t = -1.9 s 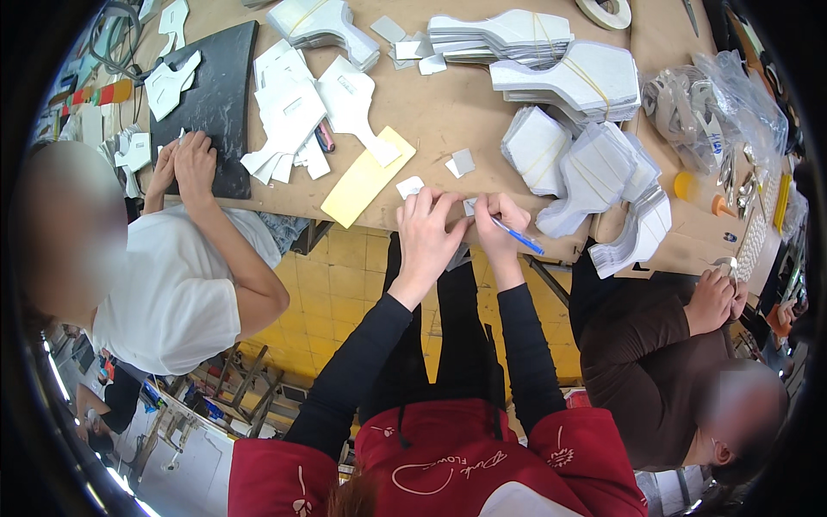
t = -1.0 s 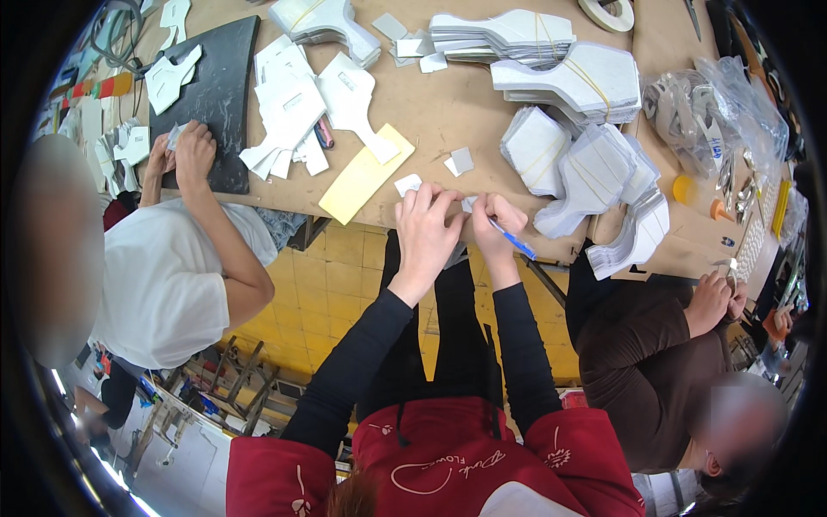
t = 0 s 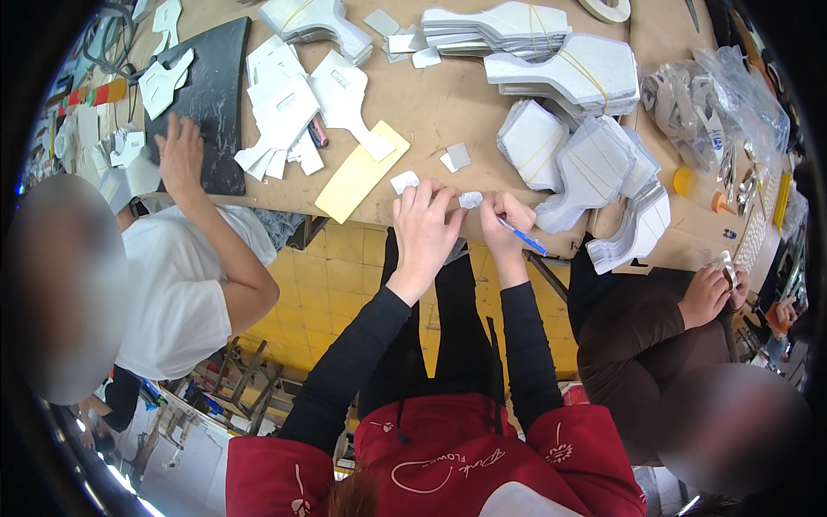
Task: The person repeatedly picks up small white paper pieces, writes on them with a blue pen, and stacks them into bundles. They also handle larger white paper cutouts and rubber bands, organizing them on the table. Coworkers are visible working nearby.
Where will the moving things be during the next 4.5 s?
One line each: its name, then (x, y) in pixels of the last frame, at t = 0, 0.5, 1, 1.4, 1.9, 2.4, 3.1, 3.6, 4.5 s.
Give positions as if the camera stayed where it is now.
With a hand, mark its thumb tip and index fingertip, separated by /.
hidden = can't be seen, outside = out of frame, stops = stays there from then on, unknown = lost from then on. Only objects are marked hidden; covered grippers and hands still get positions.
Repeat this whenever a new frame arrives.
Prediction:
blue pen: (519, 234) (534, 232) (533, 235) (529, 238) (514, 215) (510, 215) (515, 216) (520, 218) (503, 191)
small white paper label: (470, 199) (448, 204) (448, 204) hidden hidden hidden hidden hidden hidden
small white paper label: (459, 155) (459, 155) (465, 172) (470, 187) (465, 188) (466, 188) (469, 186) (471, 187) (464, 195)
left hand: (460, 211)/(455, 196) (432, 212)/(431, 188) (459, 168)/(460, 157) (461, 189)/(463, 183) (461, 201)/(458, 186) (462, 200)/(456, 185) (463, 201)/(457, 185) (463, 201)/(458, 185) (448, 173)/(436, 156)
right hand: (487, 192)/(502, 215) (502, 191)/(515, 215) (500, 191)/(512, 216) (496, 192)/(508, 218) (471, 179)/(489, 200) (472, 178)/(490, 200) (476, 178)/(493, 200) (485, 178)/(499, 201) (458, 156)/(475, 174)

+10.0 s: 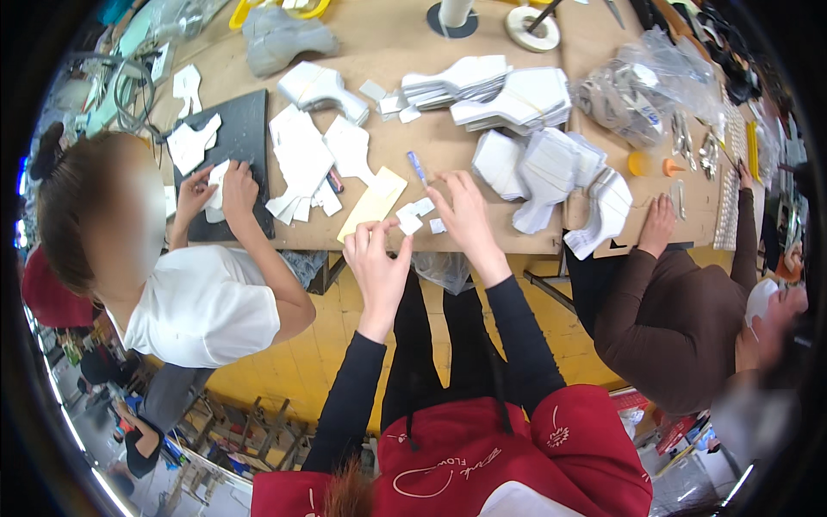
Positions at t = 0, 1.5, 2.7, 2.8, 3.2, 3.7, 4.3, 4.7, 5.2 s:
banded bundle of white cutouts: (548, 173) (548, 173) (548, 173) (548, 173) (548, 173) (548, 173) (541, 176) (554, 257) (494, 224)
left hand: (409, 239)/(397, 225) (477, 177)/(471, 175) (481, 186)/(477, 183) (482, 185)/(478, 183) (478, 184)/(475, 180) (421, 223)/(415, 213) (499, 197)/(505, 178) (496, 195)/(509, 171) (431, 237)/(422, 224)
right hand: (436, 187)/(442, 183) (509, 186)/(507, 187) (510, 182)/(511, 179) (508, 181)/(510, 177) (498, 177)/(498, 173) (530, 196)/(566, 181) (523, 197)/(557, 187) (546, 277)/(558, 233) (511, 235)/(522, 204)

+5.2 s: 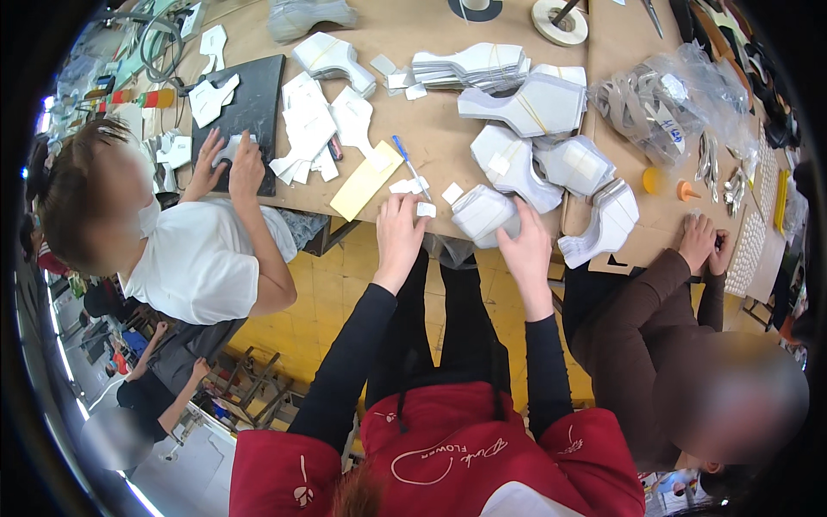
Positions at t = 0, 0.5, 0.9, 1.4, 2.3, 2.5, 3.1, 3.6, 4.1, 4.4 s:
small white paper label: (425, 209) (476, 248) (504, 236) (506, 233) (494, 232) (493, 233) (493, 235) (488, 226) (482, 216) hidden
left hand: (424, 217)/(417, 202) (468, 247)/(464, 240) (482, 239)/(476, 239) (480, 239)/(477, 236) (478, 231)/(473, 235) (479, 235)/(473, 235) (480, 233)/(476, 232) (477, 239)/(472, 234) (400, 204)/(390, 191) (398, 206)/(391, 194)
right hand: (505, 228)/(521, 199) (484, 253)/(484, 244) (512, 242)/(508, 246) (509, 238)/(505, 244) (499, 238)/(497, 244) (498, 239)/(498, 246) (497, 240)/(496, 247) (488, 234)/(494, 245) (491, 238)/(501, 248) (471, 247)/(478, 253)

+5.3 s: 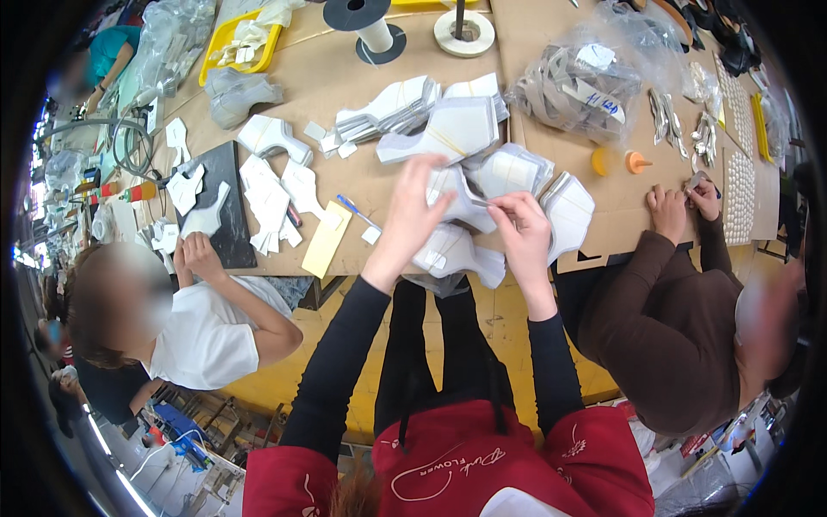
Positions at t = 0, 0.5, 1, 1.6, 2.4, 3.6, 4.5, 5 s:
banded bundle of large white cutouts: (448, 132) (462, 151) (451, 190) (310, 422) (252, 464) (242, 414) (242, 455) (266, 478)
left hand: (446, 187)/(433, 160) (455, 183)/(439, 131) (466, 242)/(440, 170) (343, 459)/(282, 316) (307, 486)/(210, 403) (290, 439)/(209, 367) (278, 485)/(243, 416) (305, 504)/(251, 433)
right hand: (490, 212)/(491, 207) (510, 240)/(507, 236) (529, 216)/(537, 176) (388, 426)/(370, 430) (309, 477)/(297, 483) (322, 464)/(315, 457) (384, 439)/(361, 399) outside/(270, 477)

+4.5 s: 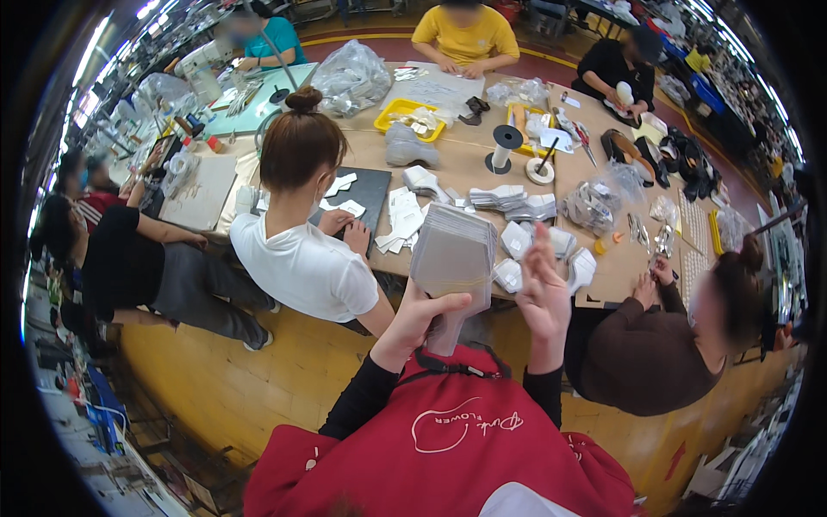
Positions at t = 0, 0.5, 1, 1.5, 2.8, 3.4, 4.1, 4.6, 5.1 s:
banded bundle of large white cutouts: (454, 268) (458, 295) (476, 349) (429, 312) (431, 314) (424, 327) (484, 308) (516, 270) (522, 258)
left hand: (467, 301)/(454, 254) (464, 344)/(451, 268) (466, 379)/(471, 329) (432, 320)/(422, 289) (433, 315)/(422, 289) (429, 323)/(422, 306) (488, 301)/(471, 290) (490, 273)/(481, 269) (469, 283)/(462, 275)
right hand: (548, 258)/(547, 231) (504, 332)/(502, 254) (481, 341)/(485, 325) (514, 280)/(506, 249) (458, 309)/(458, 304) (452, 329)/(443, 324) (502, 300)/(500, 298) (520, 269)/(530, 248) (518, 270)/(520, 258)

